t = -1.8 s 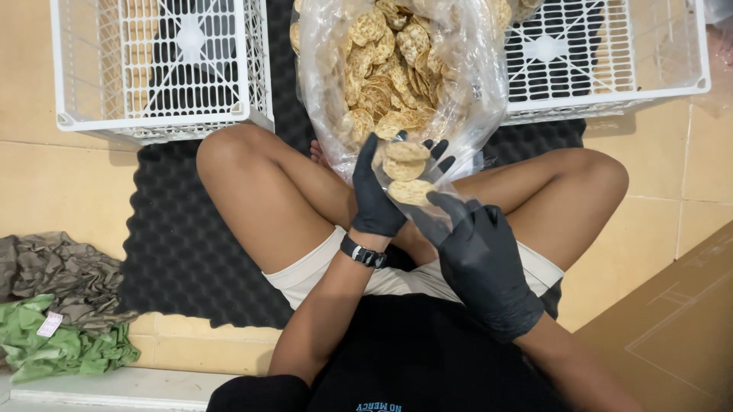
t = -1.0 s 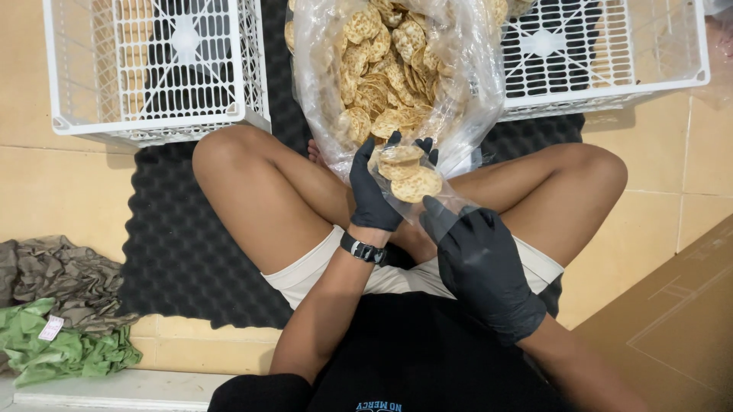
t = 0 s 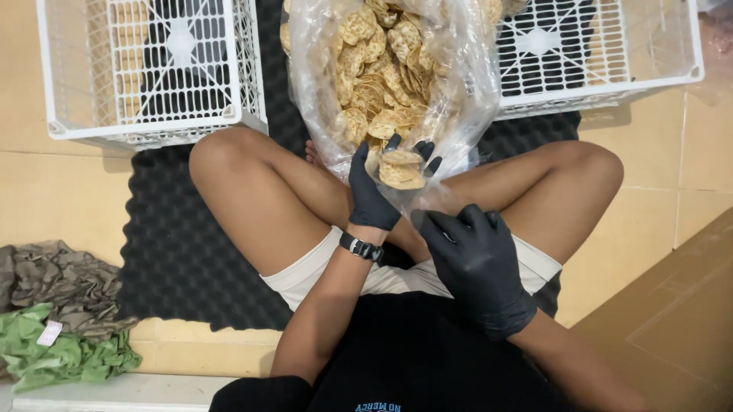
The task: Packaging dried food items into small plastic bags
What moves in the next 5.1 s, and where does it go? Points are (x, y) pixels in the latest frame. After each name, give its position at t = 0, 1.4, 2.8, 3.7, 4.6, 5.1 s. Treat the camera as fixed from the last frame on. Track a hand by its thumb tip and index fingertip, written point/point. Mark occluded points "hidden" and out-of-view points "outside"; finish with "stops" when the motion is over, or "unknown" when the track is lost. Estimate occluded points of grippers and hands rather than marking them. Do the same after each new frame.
small clear plastic bag of chips: (404, 177) (379, 140) (381, 146) (401, 162) (413, 174) (420, 178)
round tan chip: hidden hidden (406, 51) (428, 205) (413, 183) hidden
left hand: (368, 140)/(401, 129) (350, 107)/(393, 102) (351, 107)/(395, 106) (350, 119)/(399, 112) (369, 133)/(422, 123) (375, 147)/(428, 142)
right hand: (433, 237)/(417, 220) (409, 70)/(392, 46) (426, 81)/(416, 48) (452, 223)/(450, 223) (450, 210)/(434, 180) (462, 194)/(442, 182)

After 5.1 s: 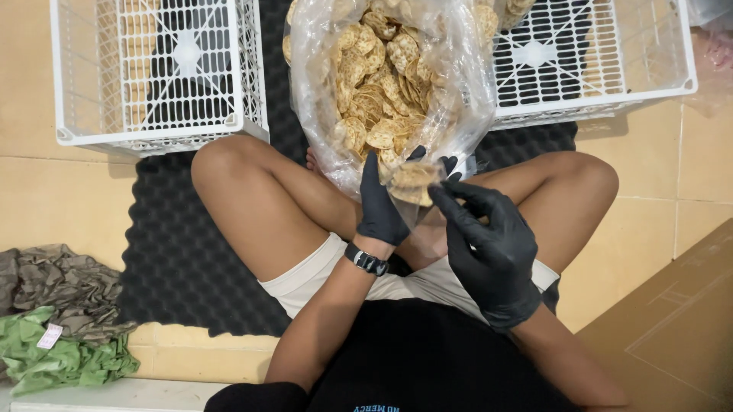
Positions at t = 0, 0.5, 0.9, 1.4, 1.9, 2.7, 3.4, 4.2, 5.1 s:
small clear plastic bag of chips: (413, 189) (413, 186) (404, 175) (375, 143) (359, 123) (366, 140) (377, 170) (399, 187) (401, 189)
round tan chip: hidden hidden hidden hidden hidden (410, 57) (462, 246) (414, 220) (403, 201)
left hand: (371, 158)/(423, 153) (390, 156)/(431, 149) (392, 150)/(423, 149) (357, 112)/(386, 113) (340, 85)/(366, 86) (344, 99)/(378, 103) (327, 134)/(364, 111) (343, 150)/(389, 129) (375, 137)/(413, 130)
right hand: (453, 204)/(433, 194) (451, 214)/(426, 208) (437, 210)/(423, 204) (426, 91)/(414, 65) (370, 59)/(362, 37) (432, 94)/(428, 69) (497, 282)/(488, 266) (422, 270)/(418, 240) (411, 263)/(406, 254)

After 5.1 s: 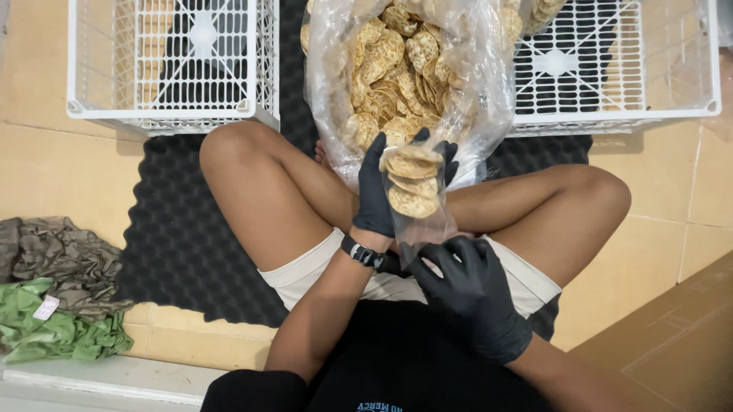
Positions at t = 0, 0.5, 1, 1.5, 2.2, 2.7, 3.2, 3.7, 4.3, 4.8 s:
small clear plastic bag of chips: (413, 189) (407, 175) (386, 163) (387, 166) (378, 166) (385, 168) (391, 171) (393, 172) (401, 179) (405, 177)
round tan chip: (413, 201) (405, 188) hidden hidden hidden hidden hidden hidden hidden hidden
round tan chip: hidden hidden hidden (417, 45) (417, 38) (451, 147) (413, 219) (417, 206) (414, 203) (414, 197)
left hand: (391, 134)/(431, 130) (396, 127)/(427, 128) (370, 119)/(402, 120) (366, 132)/(397, 127) (367, 122)/(397, 122) (358, 133)/(391, 129) (361, 135)/(399, 129) (358, 133)/(393, 127) (378, 135)/(411, 131) (387, 135)/(417, 133)
right hand: (417, 265)/(413, 255) (416, 246)/(413, 224) (450, 126)/(437, 101) (424, 61)/(419, 47) (419, 67)/(409, 48) (489, 189)/(474, 178) (439, 267)/(418, 244) (430, 267)/(416, 225) (419, 237)/(430, 236) (420, 216)/(428, 211)

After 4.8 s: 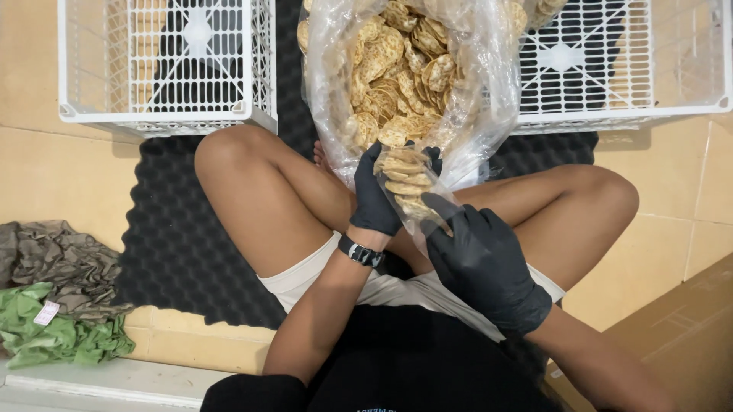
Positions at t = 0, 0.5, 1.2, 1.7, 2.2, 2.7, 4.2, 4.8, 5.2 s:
small clear plastic bag of chips: (408, 184) (409, 183) (413, 177) (418, 175) (414, 177) (389, 155) (386, 153) (391, 159) (397, 170)
round tan chip: (418, 208) (414, 206) (419, 196) (420, 191) (415, 190) (393, 166) (391, 166) hidden hidden
round tan chip: hidden hidden hidden hidden hidden hidden (477, 119) (422, 211) (398, 205)
left hand: (389, 140)/(420, 136) (391, 142)/(420, 137) (395, 139)/(422, 138) (397, 132)/(430, 137) (410, 133)/(423, 133) (372, 117)/(404, 116) (362, 110)/(399, 108) (357, 124)/(394, 116) (365, 127)/(404, 118)
right hand: (424, 228)/(432, 222) (427, 231)/(429, 219) (440, 215)/(454, 211) (448, 238)/(427, 223) (426, 256)/(414, 244) (470, 112)/(465, 91) (496, 132)/(508, 128) (440, 217)/(449, 226) (417, 219)/(420, 212)

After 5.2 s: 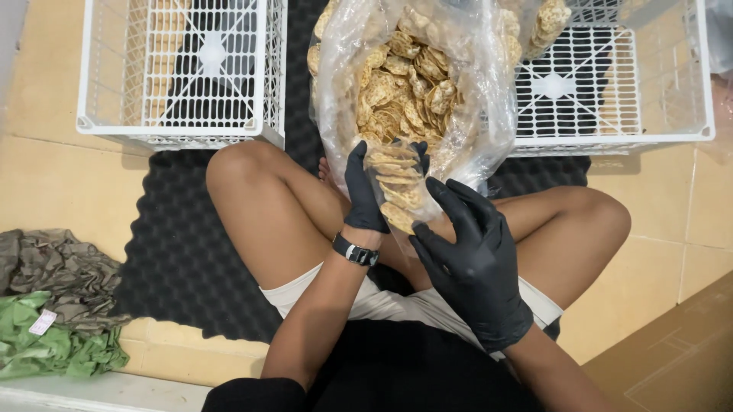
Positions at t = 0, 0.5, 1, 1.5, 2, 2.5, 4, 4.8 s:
small clear plastic bag of chips: (397, 185) (401, 182) (411, 187) (416, 180) (401, 172) (381, 169) (390, 181) (403, 184)
round tan chip: hidden hidden hidden hidden hidden hidden (418, 233) (407, 202)
left hand: (367, 146)/(404, 138) (385, 140)/(412, 135) (404, 154)/(437, 139) (395, 151)/(431, 147) (387, 139)/(421, 137) (341, 145)/(367, 145) (367, 148)/(407, 147) (383, 149)/(404, 146)
right hand: (416, 230)/(419, 224) (416, 212)/(411, 203) (441, 231)/(437, 224) (451, 207)/(444, 193) (476, 157)/(476, 141) (409, 96)/(398, 80) (437, 249)/(431, 243) (411, 210)/(410, 194)

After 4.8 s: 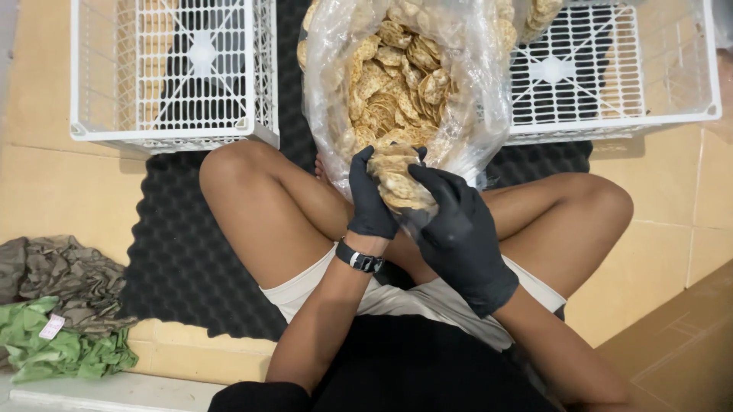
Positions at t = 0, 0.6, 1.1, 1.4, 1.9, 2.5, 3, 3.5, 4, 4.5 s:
small clear plastic bag of chips: (400, 181) (399, 183) (395, 178) (398, 177) (443, 181) (548, 159) (625, 13) (529, 35) (514, 49) (505, 68)
left hand: (378, 145)/(400, 141) (393, 142)/(415, 139) (379, 134)/(409, 133) (383, 142)/(409, 141) (413, 161)/(439, 163) (523, 199)/(515, 144) (602, 27)/outside (520, 22)/(516, 24) (515, 17)/(509, 21) (525, 18)/(514, 13)
right hand: (407, 208)/(406, 192) (434, 215)/(421, 202) (440, 216)/(428, 210) (423, 259)/(466, 203) (426, 212)/(450, 158) (524, 186)/(572, 134) (596, 41)/outside (519, 54)/(527, 28) (493, 76)/(509, 63) (507, 86)/(520, 69)

